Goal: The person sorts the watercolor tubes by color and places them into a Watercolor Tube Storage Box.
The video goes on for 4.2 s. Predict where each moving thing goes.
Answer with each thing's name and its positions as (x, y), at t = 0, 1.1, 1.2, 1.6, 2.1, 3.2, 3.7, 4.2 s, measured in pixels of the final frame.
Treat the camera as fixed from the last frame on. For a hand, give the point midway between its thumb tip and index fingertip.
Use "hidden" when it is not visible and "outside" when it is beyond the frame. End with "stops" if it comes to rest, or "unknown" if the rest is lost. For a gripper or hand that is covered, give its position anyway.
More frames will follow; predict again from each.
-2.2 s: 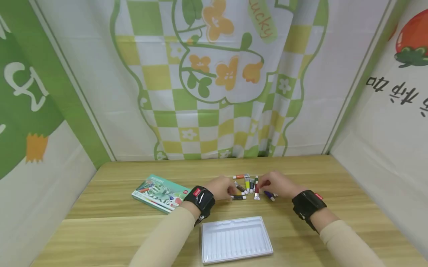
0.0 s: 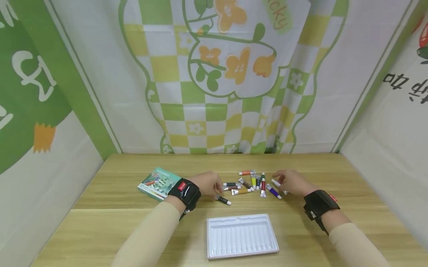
black paint tube: (223, 200) (213, 199) (210, 197) stops
white paint tube: (278, 185) (290, 191) (289, 190) (287, 194) (287, 193) hidden (294, 198) (294, 198)
left hand: (214, 195) (207, 200) stops
right hand: (269, 182) (282, 195) (282, 197) (280, 201) (280, 201) (261, 188) (269, 183) (277, 186)

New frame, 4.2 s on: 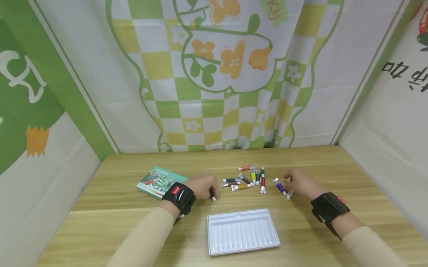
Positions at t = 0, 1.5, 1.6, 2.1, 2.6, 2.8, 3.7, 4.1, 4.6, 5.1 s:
white paint tube: (290, 194) (290, 194) (290, 194) (290, 194) (290, 194) (290, 194) (302, 192) (301, 191) stops
dark blue paint tube: (257, 177) (257, 176) (261, 174) (287, 182) (287, 187) (288, 188) (286, 185) stops
orange paint tube: (245, 168) (245, 168) (245, 168) (245, 168) (245, 168) (245, 168) (245, 168) (245, 168) (244, 168) (234, 197)
left hand: (205, 195) (207, 199) (206, 199) (206, 197) (210, 195) (211, 196) (207, 197) (208, 197) (200, 194) (218, 189)
right hand: (276, 182) (248, 169) (251, 167) (275, 175) (273, 180) (274, 181) (288, 183) (259, 164) (239, 170) (227, 196)

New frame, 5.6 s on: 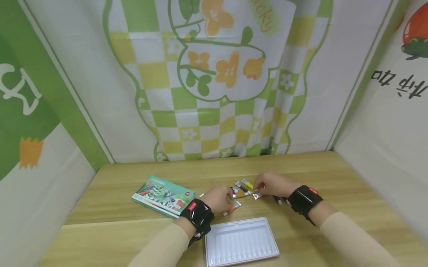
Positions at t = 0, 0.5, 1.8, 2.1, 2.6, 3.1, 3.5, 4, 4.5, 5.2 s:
red paint tube: (259, 194) (254, 194) (236, 207) stops
ochre paint tube: (241, 195) (241, 195) (241, 195) (241, 195) (238, 193) (236, 191) (236, 188) (236, 188) (244, 190) (249, 197)
reddish brown paint tube: (229, 191) (229, 191) (229, 191) (229, 191) (229, 191) (229, 192) (230, 193) (237, 192) (242, 193) (246, 199)
left hand: (225, 204) (223, 203) (220, 201) (212, 190) (217, 191) (217, 192) (217, 192) (226, 189) (232, 188) (234, 189)
right hand: (249, 191) (246, 196) (233, 196) (240, 185) (231, 191) (233, 190) (231, 187) (232, 186) (236, 188) (238, 193)

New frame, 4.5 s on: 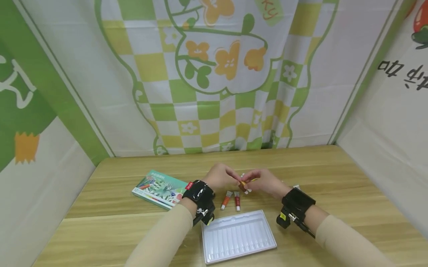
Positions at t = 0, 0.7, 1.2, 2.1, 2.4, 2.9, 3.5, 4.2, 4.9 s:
green paint tube: (263, 173) (263, 173) (263, 173) (263, 173) (263, 178) (260, 168) (221, 180) stops
ochre paint tube: (245, 185) (249, 192) (261, 200) (265, 202) (265, 202) (265, 202) (265, 202) (265, 202) (265, 192)
reddish brown paint tube: (242, 188) (246, 194) (257, 202) stops
left hand: (233, 183) (235, 184) (227, 209) (229, 222) (230, 223) (219, 197) (209, 176) (202, 176) (211, 181)
right hand: (237, 183) (238, 188) (249, 197) (253, 186) (257, 174) (248, 169) (212, 180) (236, 166) unknown

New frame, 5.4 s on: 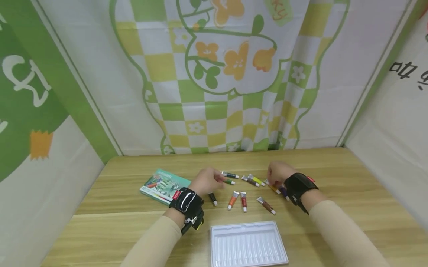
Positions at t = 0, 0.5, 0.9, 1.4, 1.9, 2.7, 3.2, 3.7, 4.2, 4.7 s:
ochre paint tube: (272, 187) (268, 183) (264, 180) (259, 176) stops
reddish brown paint tube: (266, 205) (266, 205) (266, 205) (266, 206) (258, 196) (258, 193) stops
dark brown paint tube: (251, 181) (251, 182) (255, 190) (269, 203) (262, 194) (262, 190) stops
left hand: (220, 183) (222, 185) (226, 191) (226, 204) (226, 216) (224, 222) (224, 216) (218, 236) (222, 238) (219, 239)
right hand: (264, 182) (243, 178) (247, 188) (258, 201) (254, 199) (252, 195) (256, 190) (263, 198) (254, 189) (253, 184)

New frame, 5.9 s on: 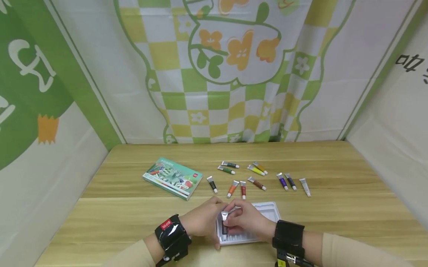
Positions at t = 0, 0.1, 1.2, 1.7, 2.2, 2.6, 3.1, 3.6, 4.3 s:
right hand: (219, 215) (219, 216) (218, 224) (218, 228) (218, 230) (223, 231) (244, 199) (248, 178) (245, 179)

